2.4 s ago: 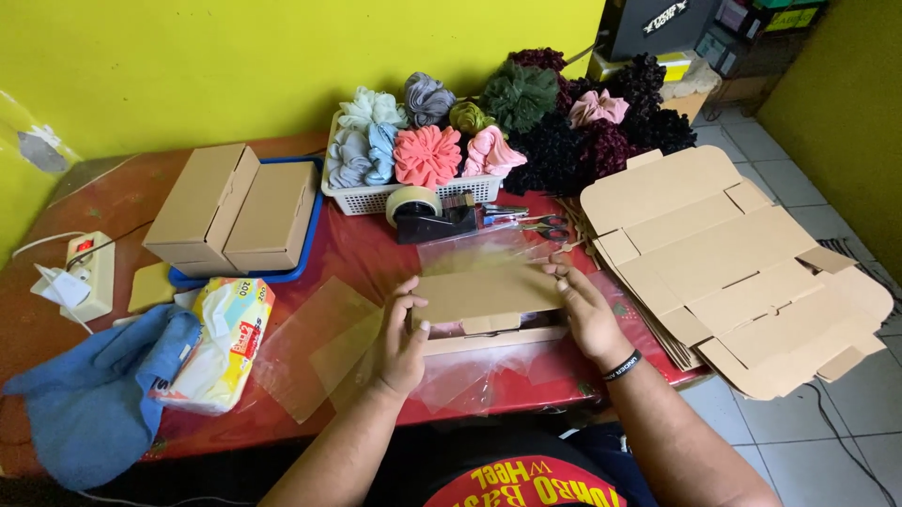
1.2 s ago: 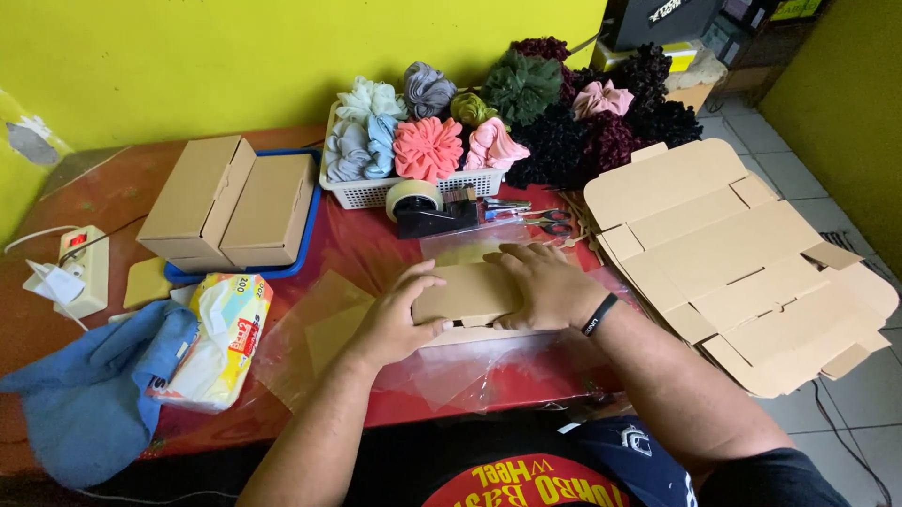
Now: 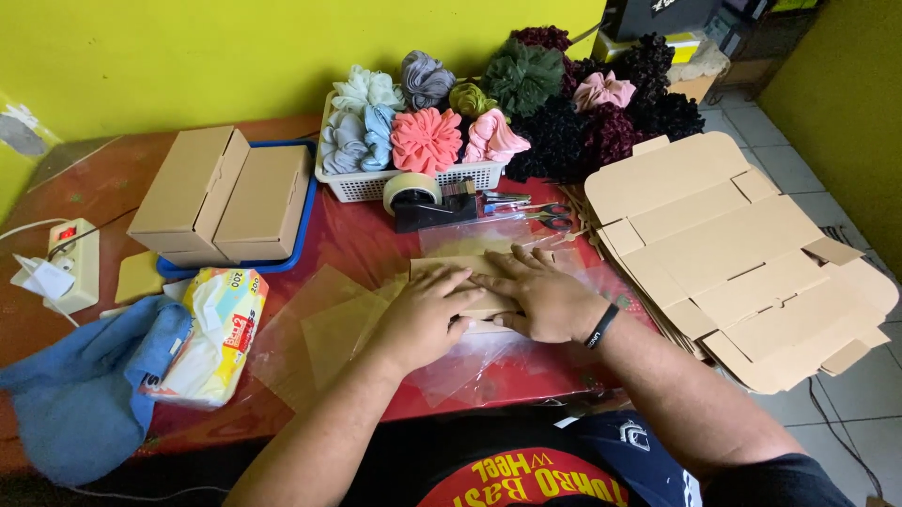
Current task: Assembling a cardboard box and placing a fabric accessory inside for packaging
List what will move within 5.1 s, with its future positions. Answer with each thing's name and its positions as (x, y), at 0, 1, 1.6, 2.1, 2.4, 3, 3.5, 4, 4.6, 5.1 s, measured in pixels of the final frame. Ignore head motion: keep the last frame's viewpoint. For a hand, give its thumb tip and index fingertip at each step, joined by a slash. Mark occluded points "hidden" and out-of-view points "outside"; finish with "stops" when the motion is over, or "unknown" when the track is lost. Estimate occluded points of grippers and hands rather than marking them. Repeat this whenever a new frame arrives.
brown cardboard box with tab lid: (483, 293) (489, 285) (489, 280) (483, 278) (484, 266) (471, 267) (472, 264) (474, 273) stops
left hand: (465, 319)/(481, 291) (448, 316)/(451, 322) (451, 313)/(452, 312) (430, 300)/(401, 261) (429, 262)/(389, 252) (437, 257)/(411, 257) (429, 253)/(418, 251) (437, 259)/(419, 251) (443, 264)/(415, 254) (450, 268)/(419, 254)
right hand: (497, 322)/(478, 281) (494, 310)/(487, 303) (478, 304)/(485, 300) (489, 318)/(478, 245) (478, 292)/(478, 212) (465, 291)/(457, 227) (461, 307)/(443, 244) (474, 274)/(440, 236) (474, 283)/(439, 249) (481, 282)/(443, 249)

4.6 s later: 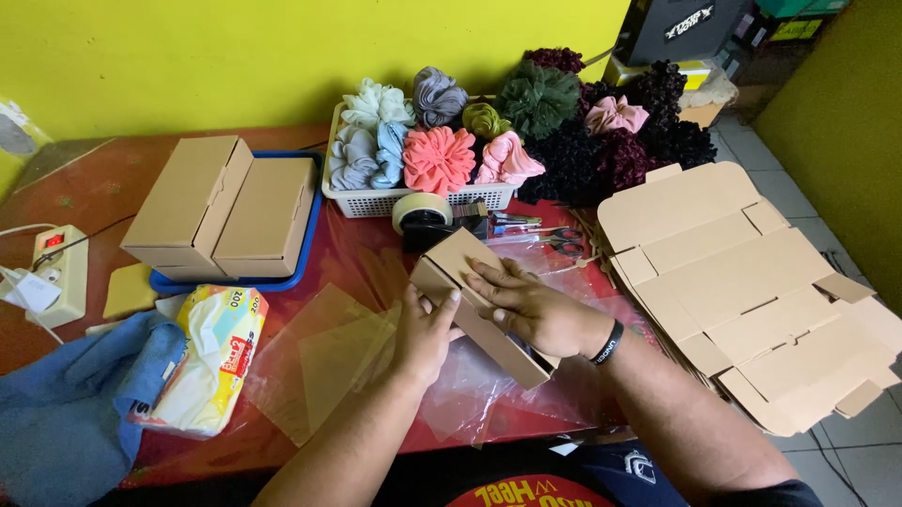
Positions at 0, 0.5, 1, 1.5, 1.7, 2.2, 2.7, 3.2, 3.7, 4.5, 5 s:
brown cardboard box with tab lid: (488, 304) (489, 308) (490, 307) (487, 307) (486, 309) (487, 309) (488, 314) (499, 321) (511, 318) stops
left hand: (455, 291)/(424, 278) (461, 295)/(428, 277) (467, 301)/(428, 278) (461, 300)/(422, 279) (465, 300)/(424, 277) (472, 294)/(430, 274) (470, 299)/(422, 277) (489, 305)/(499, 299) (496, 275)/(500, 276) (491, 279)/(496, 283) (494, 281)/(489, 291)
right hand: (490, 315)/(454, 278) (498, 315)/(459, 278) (499, 336)/(464, 287) (498, 325)/(467, 286) (500, 318)/(473, 281) (501, 321)/(480, 281) (509, 338)/(477, 274) (523, 308)/(492, 274) (524, 292)/(529, 284) (532, 291)/(533, 289) (545, 284)/(548, 286)

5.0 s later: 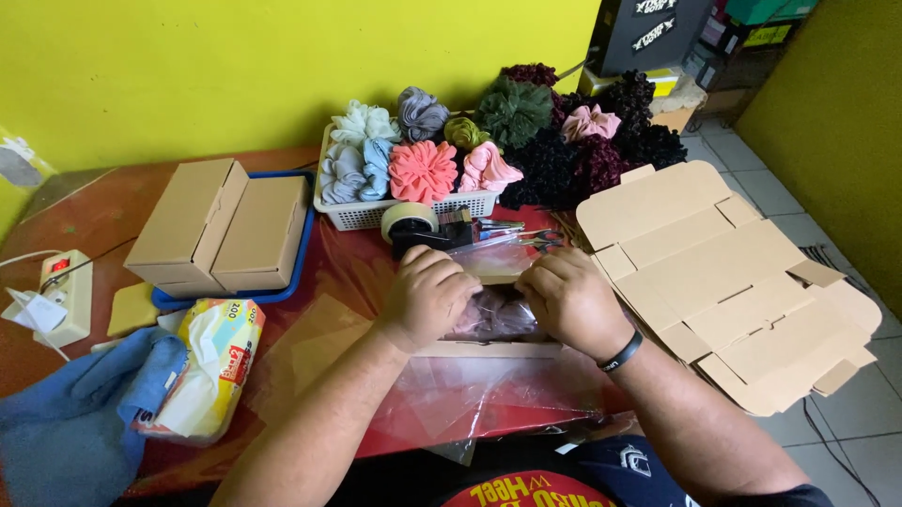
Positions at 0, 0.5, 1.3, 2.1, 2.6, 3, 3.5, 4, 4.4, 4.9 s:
brown cardboard box with tab lid: (492, 310) (493, 311) (484, 309) (486, 301) (484, 295) (483, 295) (483, 288) stops
left hand: (473, 281)/(470, 291) (479, 282)/(471, 298) (463, 327)/(464, 316) (469, 327)/(470, 317) (469, 323)/(470, 314) (467, 322)/(467, 312) (467, 312)/(468, 300) (472, 319)/(469, 299) (469, 319)/(468, 302) (464, 327)/(466, 306)
right hand: (523, 282)/(526, 284) (508, 288)/(511, 289) (512, 312)/(513, 281) (528, 346)/(527, 335) (526, 339)/(520, 316) (522, 340)/(514, 323) (520, 341)/(509, 317) (515, 335)/(508, 311) (522, 334)/(522, 308) (513, 325)/(516, 312)

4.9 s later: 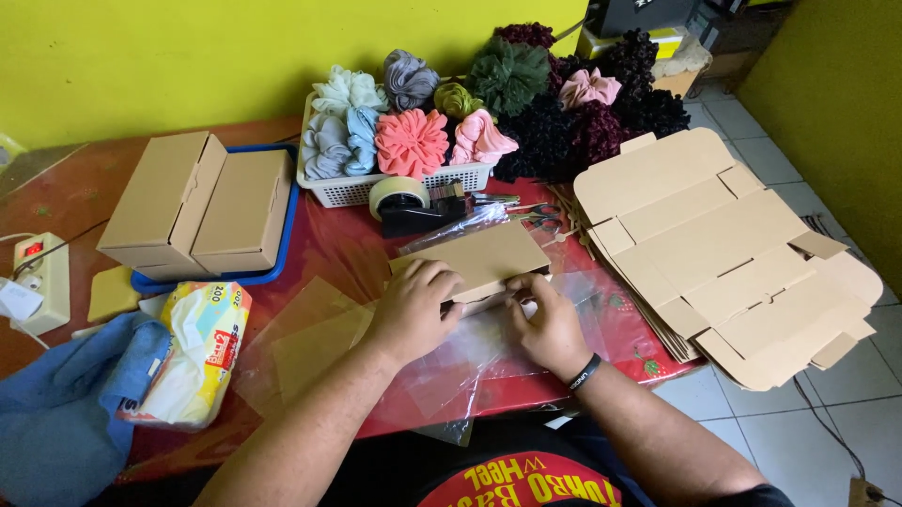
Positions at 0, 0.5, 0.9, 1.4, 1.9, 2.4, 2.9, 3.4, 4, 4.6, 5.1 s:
brown cardboard box with tab lid: (471, 265) (469, 265) (469, 265) (469, 263) (464, 267) (455, 277) (463, 294) (472, 301) (472, 301) (473, 294) (474, 290)
left hand: (457, 305)/(459, 283) (454, 301)/(458, 281) (450, 299)/(457, 283) (449, 293)/(456, 283) (427, 342)/(426, 336) (440, 278)/(401, 264) (455, 271)/(440, 263) (453, 281)/(436, 265) (498, 318)/(443, 272) (480, 315)/(422, 266) (475, 315)/(421, 263)
right hand: (508, 301)/(511, 289) (502, 308)/(503, 301) (502, 312)/(496, 300) (502, 314)/(496, 290) (489, 302)/(455, 234) (449, 310)/(444, 228) (470, 310)/(474, 237) (489, 313)/(486, 241) (493, 316)/(486, 240) (490, 325)/(492, 247) (490, 325)/(493, 244)

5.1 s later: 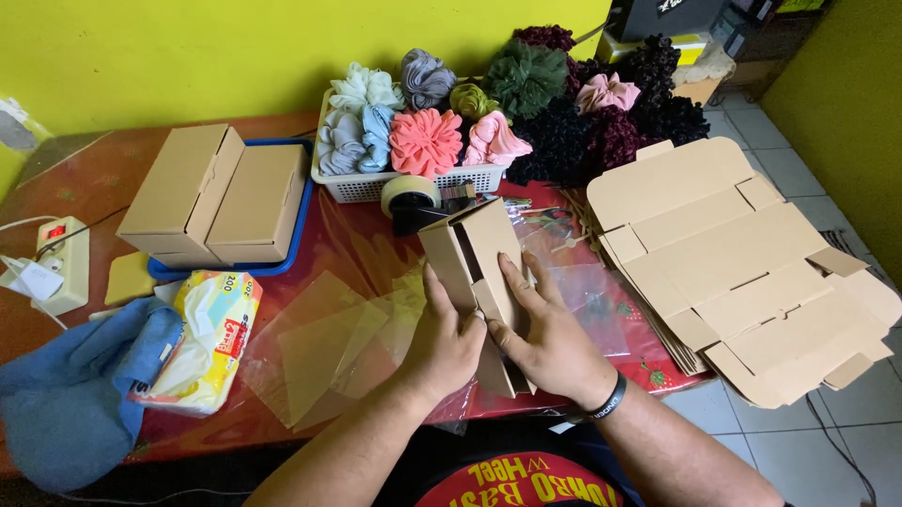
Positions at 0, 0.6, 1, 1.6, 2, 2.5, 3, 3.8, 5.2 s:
left hand: (479, 319)/(428, 264) (463, 319)/(427, 248) (449, 314)/(430, 258) (450, 313)/(416, 251) (448, 314)/(414, 250) (455, 314)/(417, 255) (464, 314)/(418, 259) (470, 313)/(424, 262) (479, 307)/(431, 257)
right hand: (493, 329)/(500, 249) (490, 333)/(507, 251) (478, 337)/(497, 252) (473, 340)/(490, 253) (471, 342)/(488, 255) (478, 329)/(495, 248) (480, 325)/(493, 248) (482, 325)/(491, 250) (502, 313)/(500, 254)

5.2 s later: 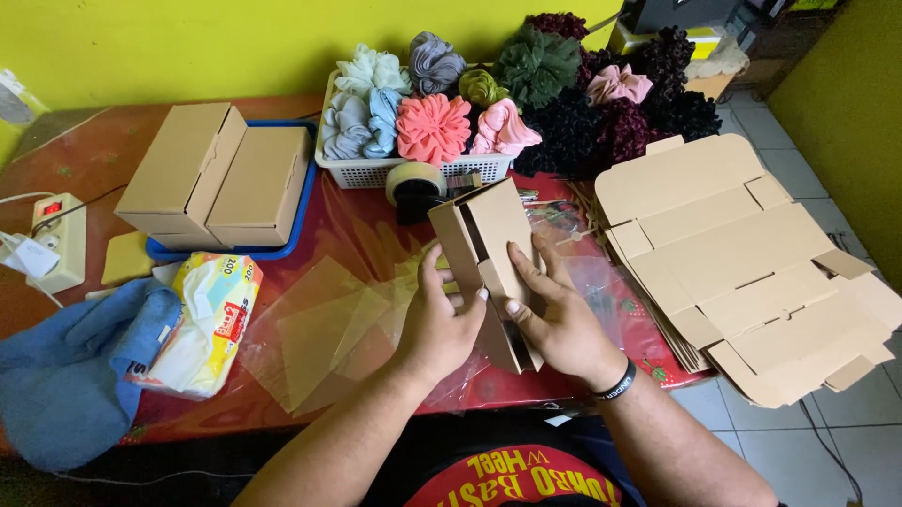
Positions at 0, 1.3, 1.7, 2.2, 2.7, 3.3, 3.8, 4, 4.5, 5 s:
left hand: (484, 298)/(436, 247) (493, 310)/(440, 247) (486, 308)/(445, 266) (487, 312)/(452, 270) (489, 314)/(455, 268) (499, 313)/(462, 268) (497, 295)/(462, 266) (490, 294)/(463, 267) (482, 300)/(445, 249) (491, 288)/(456, 250)
right hand: (507, 305)/(507, 245) (507, 302)/(515, 247) (518, 295)/(534, 238) (512, 301)/(525, 242) (501, 310)/(516, 248) (506, 311)/(518, 247) (506, 316)/(516, 251) (506, 317)/(516, 254) (500, 327)/(509, 265) (507, 321)/(516, 262)

